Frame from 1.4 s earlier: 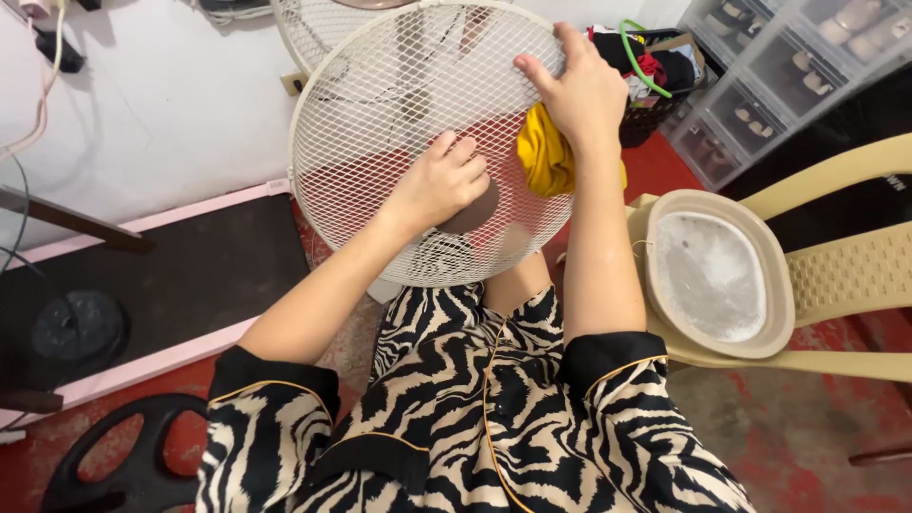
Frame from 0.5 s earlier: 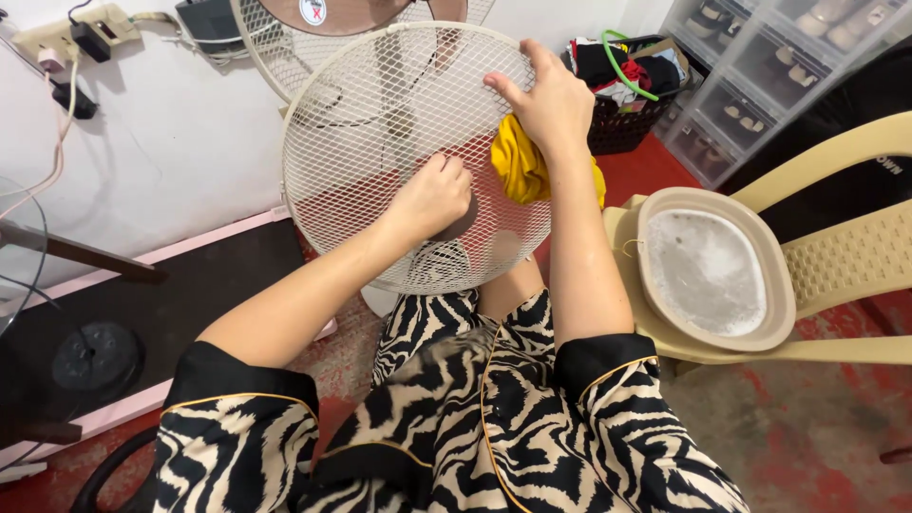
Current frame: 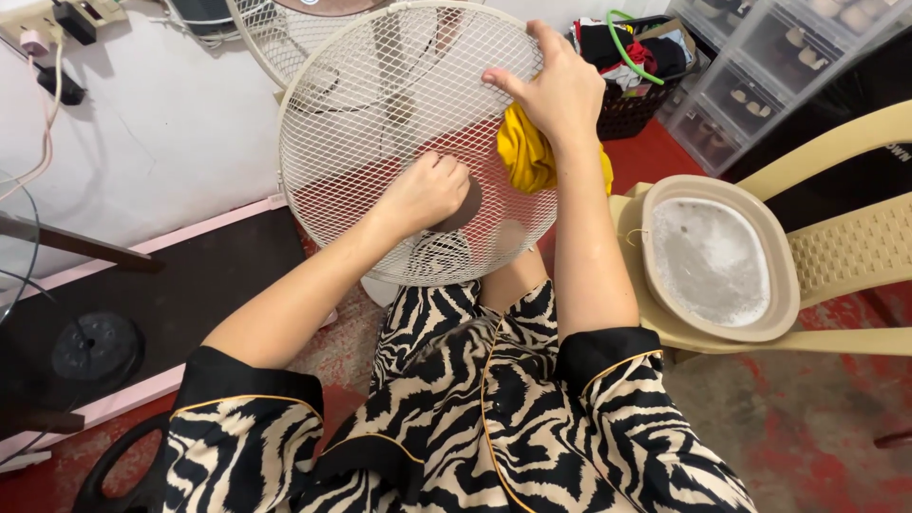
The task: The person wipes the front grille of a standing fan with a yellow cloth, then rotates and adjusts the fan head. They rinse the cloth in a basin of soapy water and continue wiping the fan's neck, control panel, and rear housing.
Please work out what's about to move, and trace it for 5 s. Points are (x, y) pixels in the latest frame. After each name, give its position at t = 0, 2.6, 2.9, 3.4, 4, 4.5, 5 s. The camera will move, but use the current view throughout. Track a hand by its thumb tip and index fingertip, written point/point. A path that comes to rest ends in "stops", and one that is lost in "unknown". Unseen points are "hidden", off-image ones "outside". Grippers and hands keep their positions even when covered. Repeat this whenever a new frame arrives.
white mesh front fan grille: (420, 143) hidden (444, 152) (436, 160) (431, 168) (453, 138) (501, 131)
yellow cloth: (529, 150) (489, 238) (540, 216) (615, 109) (517, 77) (547, 47) (465, 76)
right hand: (482, 77)/(536, 24) (450, 255)/(437, 254) (520, 208)/(532, 194) (610, 112)/(637, 90) (473, 60)/(466, 11) (540, 20)/outside (389, 140)/(379, 110)

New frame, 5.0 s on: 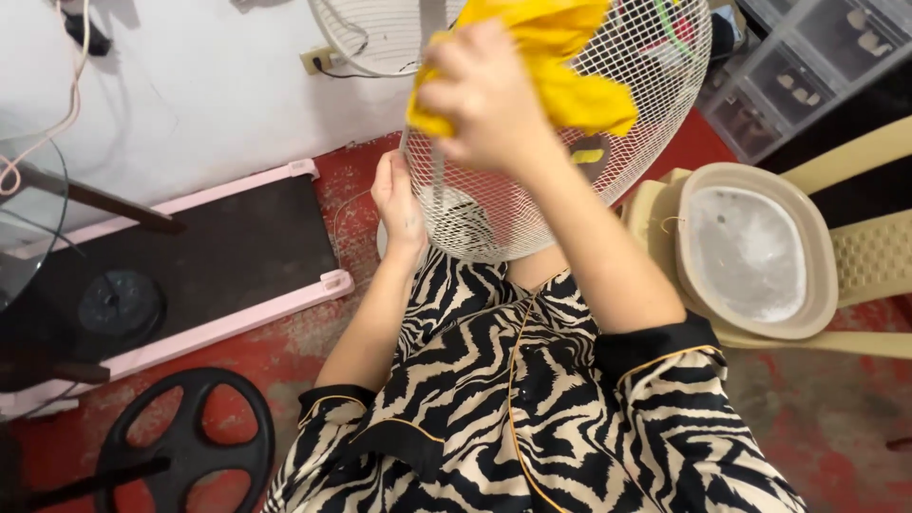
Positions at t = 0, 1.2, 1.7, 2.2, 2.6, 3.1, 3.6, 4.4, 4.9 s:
white mesh front fan grille: (553, 121) (533, 124) (558, 83) (613, 76) (581, 70) (585, 76) (594, 75) (525, 34) (428, 5)
yellow cloth: (539, 64) (604, 219) (637, 194) (712, 190) (821, 175) (693, 205) (659, 235) stops
left hand: (394, 154)/(416, 152) (384, 139)/(414, 141) (419, 118)/(442, 90) (468, 87)/(476, 57) (452, 43)/(442, 23) (467, 85)/(488, 102) (441, 102)/(461, 96) (335, 116)/(360, 92) (306, 94)/(252, 57)
right hand: (441, 129)/(436, 97) (627, 190)/(626, 179) (650, 173)/(638, 155) (638, 166)/(626, 147) (635, 183)/(680, 174) (607, 224)/(610, 212) (619, 177)/(627, 168) (644, 112)/(610, 87) (576, 58)/(533, 36)

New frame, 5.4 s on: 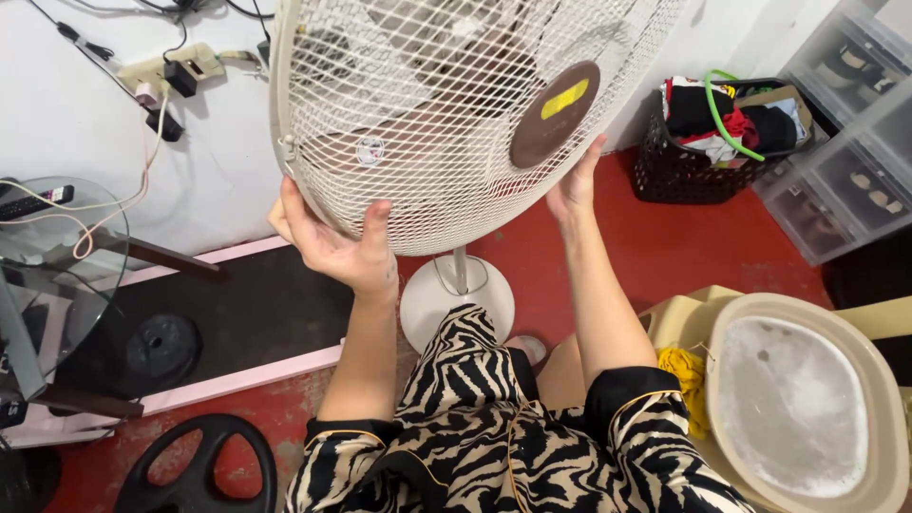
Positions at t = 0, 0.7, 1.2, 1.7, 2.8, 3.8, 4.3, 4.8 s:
white mesh front fan grille: (463, 97) (467, 95) (685, 149) (720, 163) (469, 78) (462, 82) (451, 105) (459, 128)
left hand: (388, 198)/(286, 174) (380, 194)/(292, 172) (553, 324)/(504, 288) (631, 356)/(640, 343) (385, 196)/(283, 175) (394, 194)/(294, 172) (398, 197)/(291, 170) (405, 215)/(296, 179)
right hand: (605, 136)/(564, 109) (601, 139)/(558, 117) (600, 118)/(566, 110) (654, 135)/(582, 118) (614, 125)/(577, 100) (595, 126)/(559, 102) (590, 123)/(549, 103) (606, 135)/(563, 106)

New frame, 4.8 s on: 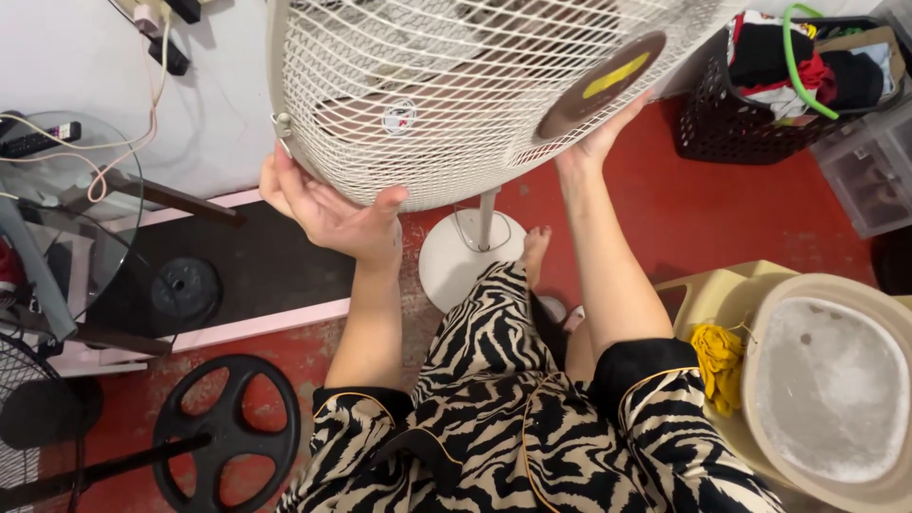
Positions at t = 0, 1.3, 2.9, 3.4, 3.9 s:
white mesh front fan grille: (477, 78) (506, 78) (430, 13) outside hidden
left hand: (405, 194)/(275, 141) (408, 141)/(431, 130) (682, 25)/outside unknown
right hand: (653, 93)/(605, 51) (668, 117)/(628, 69) (643, 98)/(597, 51) (628, 90)/(596, 58) (658, 73)/(662, 38)

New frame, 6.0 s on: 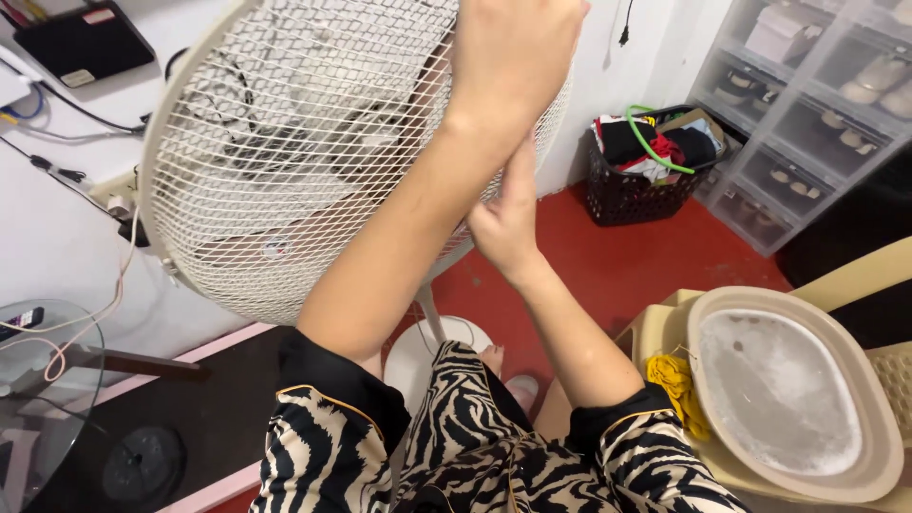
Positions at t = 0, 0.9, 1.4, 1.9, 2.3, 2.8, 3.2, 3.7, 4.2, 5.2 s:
white mesh front fan grille: (349, 150) (371, 124) (365, 139) (363, 141) (365, 138) (368, 135) (361, 129) (353, 130) (356, 122) (350, 149)
white standing fan: (353, 174) (382, 156) (376, 163) (380, 161) (385, 157) (388, 148) (382, 147) (372, 156) (359, 166) (314, 218)
right hand: (452, 184)/(502, 115) (498, 142)/(528, 81) (567, 70)/(591, 26) (574, 83)/(583, 41) (578, 81)/(587, 48) (572, 72)/(584, 49) (545, 66)/(565, 52) (545, 52)/(564, 30) (429, 131)/(446, 55) (239, 196)/(159, 159)

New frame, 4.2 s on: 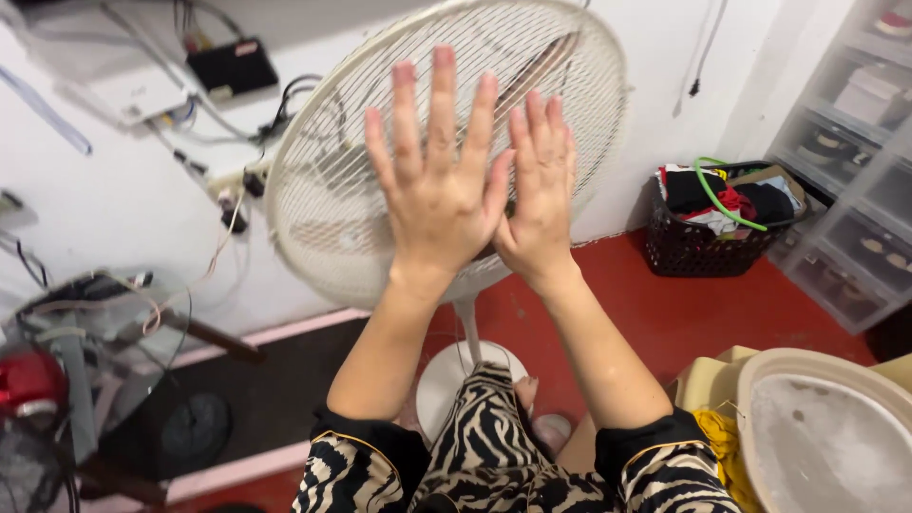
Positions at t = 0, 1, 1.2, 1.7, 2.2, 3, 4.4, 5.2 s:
white mesh front fan grille: (445, 154) (435, 175) (435, 175) (430, 174) (421, 174) (421, 176) (433, 167) (426, 172)
white standing fan: (445, 185) (417, 220) (418, 220) (413, 222) (407, 217) (409, 218) (422, 212) (416, 215)
left hand: (508, 147)/(489, 76) (365, 242)/(291, 218) (370, 243)/(301, 224) (328, 236)/(316, 222) (338, 240)/(311, 226) (330, 237)/(304, 221) (314, 229)/(328, 220) (315, 240)/(340, 215)
right hand: (499, 167)/(522, 110) (343, 204)/(296, 169) (328, 192)/(301, 172) (322, 200)/(300, 185) (320, 205)/(296, 187) (318, 200)/(301, 191) (328, 204)/(306, 190) (316, 213)/(299, 201)

